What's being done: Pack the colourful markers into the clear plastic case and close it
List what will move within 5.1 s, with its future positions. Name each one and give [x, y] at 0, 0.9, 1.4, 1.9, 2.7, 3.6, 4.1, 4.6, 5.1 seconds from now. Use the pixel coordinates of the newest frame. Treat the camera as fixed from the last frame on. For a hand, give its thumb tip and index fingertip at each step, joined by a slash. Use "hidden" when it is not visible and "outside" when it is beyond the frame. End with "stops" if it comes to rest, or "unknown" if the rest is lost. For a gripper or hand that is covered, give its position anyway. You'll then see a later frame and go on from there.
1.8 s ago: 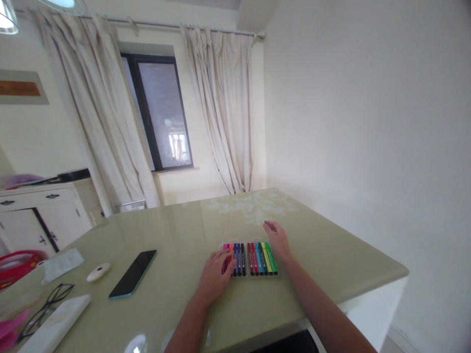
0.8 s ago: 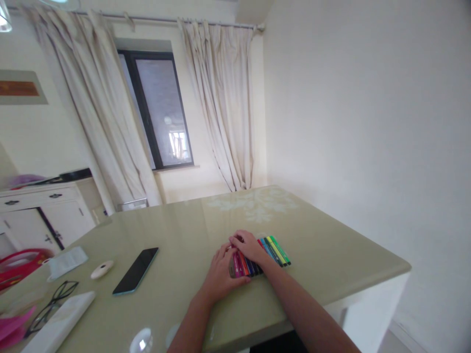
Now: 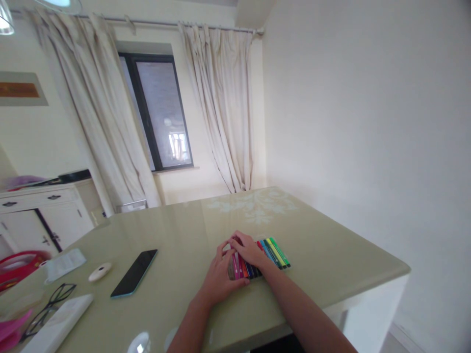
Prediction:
magenta marker: [237, 265] [235, 258] [212, 248] [212, 255] stops
pink marker: hidden [232, 258] [209, 248] [209, 259] stops
orange marker: [242, 266] [242, 266] [241, 264] [245, 262] [247, 258] [201, 248] [202, 260] stops
violet-blue marker: [247, 269] [247, 269] [246, 264] [247, 263] [249, 260] [223, 259] [206, 259] stops
black marker: [250, 261] [250, 261] [250, 261] [250, 261] [250, 261] [250, 261] [250, 261] [254, 263] [252, 252]
navy marker: [247, 262] [247, 262] [247, 262] [247, 262] [247, 262] [247, 262] [247, 262] [250, 262] [248, 250]
left hand: [248, 283]/[239, 249] [242, 264]/[242, 253] [211, 253]/[210, 243] [238, 264]/[235, 251] [246, 276]/[240, 262] [203, 254]/[200, 258] [243, 273]/[240, 257] [240, 265]/[239, 256] [211, 258]/[209, 248]
right hand: [231, 239]/[232, 243] [235, 232]/[235, 241] [237, 231]/[235, 243] [239, 232]/[242, 240] [242, 226]/[249, 238] [250, 226]/[250, 239] [242, 235]/[246, 244] [243, 230]/[249, 242] [254, 221]/[258, 234]

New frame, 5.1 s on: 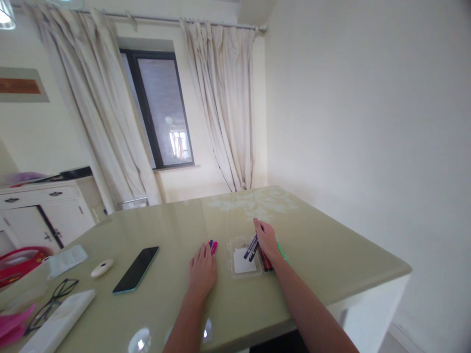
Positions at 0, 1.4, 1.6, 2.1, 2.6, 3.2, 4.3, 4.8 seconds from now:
black marker: [254, 250] [201, 258] stops
navy marker: [250, 248] [197, 259] stops
brown marker: hidden [264, 261] [264, 261] [262, 259] [257, 251] [234, 247] [195, 259] [195, 259]
red marker: hidden [268, 262] [268, 262] [265, 260] [260, 253] [236, 250] [192, 258] [192, 258]
left hand: [212, 256]/[210, 246] [247, 275]/[245, 258] [247, 276]/[246, 259] [245, 273]/[245, 259] [245, 272]/[243, 256] [231, 255]/[235, 245] [251, 275]/[250, 261] [246, 272]/[248, 261]
right hand: [255, 219]/[259, 233] [253, 230]/[256, 238] [253, 228]/[256, 239] [251, 225]/[257, 236] [256, 219]/[258, 232] [234, 236]/[237, 243] [257, 230]/[260, 238] [254, 223]/[259, 234]

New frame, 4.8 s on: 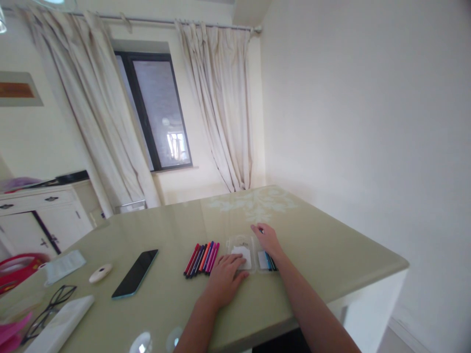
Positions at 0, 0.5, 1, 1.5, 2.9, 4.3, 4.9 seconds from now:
green marker: [276, 250] [276, 250] [276, 250] hidden [273, 249] [226, 252] [216, 252]
yellow marker: [272, 251] [272, 251] [272, 251] hidden [269, 242] [221, 249] [213, 251]
light blue marker: hidden [262, 246] [239, 254] hidden [185, 261] [185, 261] [175, 265]
teal marker: hidden [267, 253] [241, 257] [220, 239] [189, 261] [189, 261] [180, 265]
left hand: [246, 272]/[248, 261] [246, 273]/[245, 261] [242, 261]/[238, 245] [217, 248]/[215, 243] [246, 274]/[246, 257] [226, 258]/[219, 247] [218, 250]/[205, 241]
right hand: [253, 223]/[258, 234] [273, 214]/[270, 227] [245, 226]/[248, 238] [256, 220]/[250, 229] [276, 212]/[277, 228] [246, 244]/[248, 245] [245, 244]/[248, 246]

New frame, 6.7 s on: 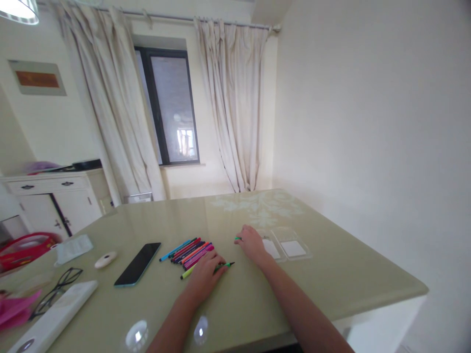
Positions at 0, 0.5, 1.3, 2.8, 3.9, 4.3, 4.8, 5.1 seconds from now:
yellow marker: [189, 272] [208, 259] [209, 264] [219, 271] stops
magenta marker: [199, 257] hidden hidden [208, 256] [215, 269] stops
pink marker: [197, 255] hidden hidden hidden [214, 256] [219, 254] [211, 262] [211, 268]
yellow marker cap: hidden [213, 257] [242, 243] stops
pink marker cap: hidden hidden hidden hidden [219, 254] [225, 252] [236, 245] [235, 245]
left hand: [225, 264]/[225, 266] [206, 258]/[206, 259] [216, 259]/[218, 261] [208, 254]/[211, 253] [213, 254]/[216, 256] [218, 254]/[221, 256] [210, 259]/[212, 261] [199, 254]/[200, 253]
right hand: [236, 241]/[238, 243] [240, 243]/[239, 242] [246, 239]/[243, 239] [246, 233]/[244, 236] [221, 256]/[220, 254] [226, 251]/[224, 254] [236, 243]/[233, 245] [235, 245]/[234, 247]

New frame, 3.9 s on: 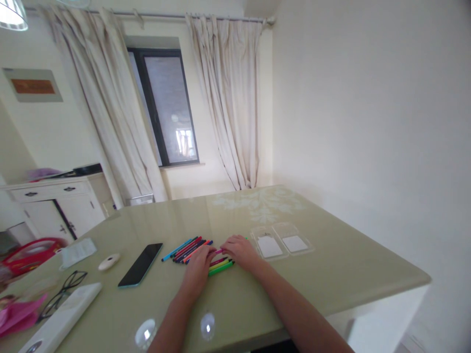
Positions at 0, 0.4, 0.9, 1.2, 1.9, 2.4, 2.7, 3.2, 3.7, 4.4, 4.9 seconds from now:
pink marker: [214, 253] [220, 251] [213, 259] [213, 266] stops
orange marker: [199, 250] [199, 250] [199, 250] [199, 250] [199, 250] [199, 250] [199, 250] [199, 252] [212, 252] [211, 259] [211, 262]
violet-blue marker: hidden hidden hidden [206, 246] [215, 252] [201, 247] [213, 261] stops
pink marker cap: [220, 251] [226, 249] [236, 242] stops
violet-blue marker cap: hidden hidden hidden hidden [221, 250] [253, 231] [245, 244] hidden hidden hidden hidden
orange marker cap: hidden hidden hidden hidden hidden hidden hidden [208, 247] [220, 250] [236, 246] [235, 246]
left hand: [215, 251]/[217, 253] [219, 251]/[222, 253] [212, 256]/[214, 258] [201, 251]/[202, 251] [211, 253]/[214, 251] [199, 249]/[203, 247] [206, 254]/[209, 256] [194, 255]/[194, 255] [209, 252]/[213, 252] [205, 254]/[208, 256] [194, 253]/[194, 254]
right hand: [223, 253]/[221, 251] [228, 248]/[226, 251] [237, 240]/[235, 242] [236, 242]/[235, 244] [223, 253]/[221, 250] [248, 232]/[245, 233] [242, 244]/[242, 246] [234, 243]/[234, 245] [224, 251]/[221, 247] [235, 246]/[234, 248] [235, 241]/[234, 241]

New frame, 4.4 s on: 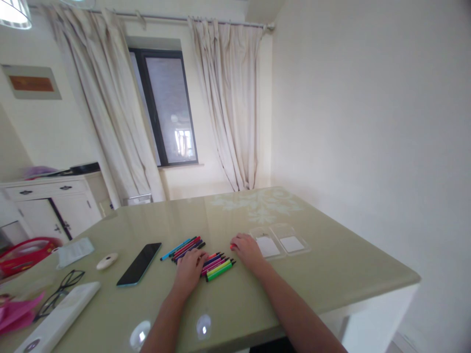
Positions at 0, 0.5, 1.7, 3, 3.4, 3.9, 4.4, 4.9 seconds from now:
black marker: [195, 249] [197, 252] [203, 248] hidden hidden [205, 262] stops
navy marker: hidden hidden hidden [214, 246] [216, 252] [201, 259] [204, 258] [201, 261]
black marker cap: hidden hidden [248, 230] hidden hidden [236, 244] stops
navy marker cap: hidden hidden hidden [227, 242] [230, 245] [244, 241] [244, 242] hidden
left hand: [204, 254]/[206, 256] [192, 254]/[193, 254] [200, 250]/[206, 248] [203, 249]/[207, 247] [209, 252]/[215, 251] [191, 254]/[192, 254] [198, 253]/[200, 257] [184, 252]/[185, 253]
right hand: [233, 246]/[232, 248] [233, 241]/[232, 241] [244, 231]/[240, 231] [227, 246]/[225, 238] [228, 247]/[224, 247] [242, 241]/[240, 242] [245, 243]/[244, 245] [240, 239]/[239, 240]

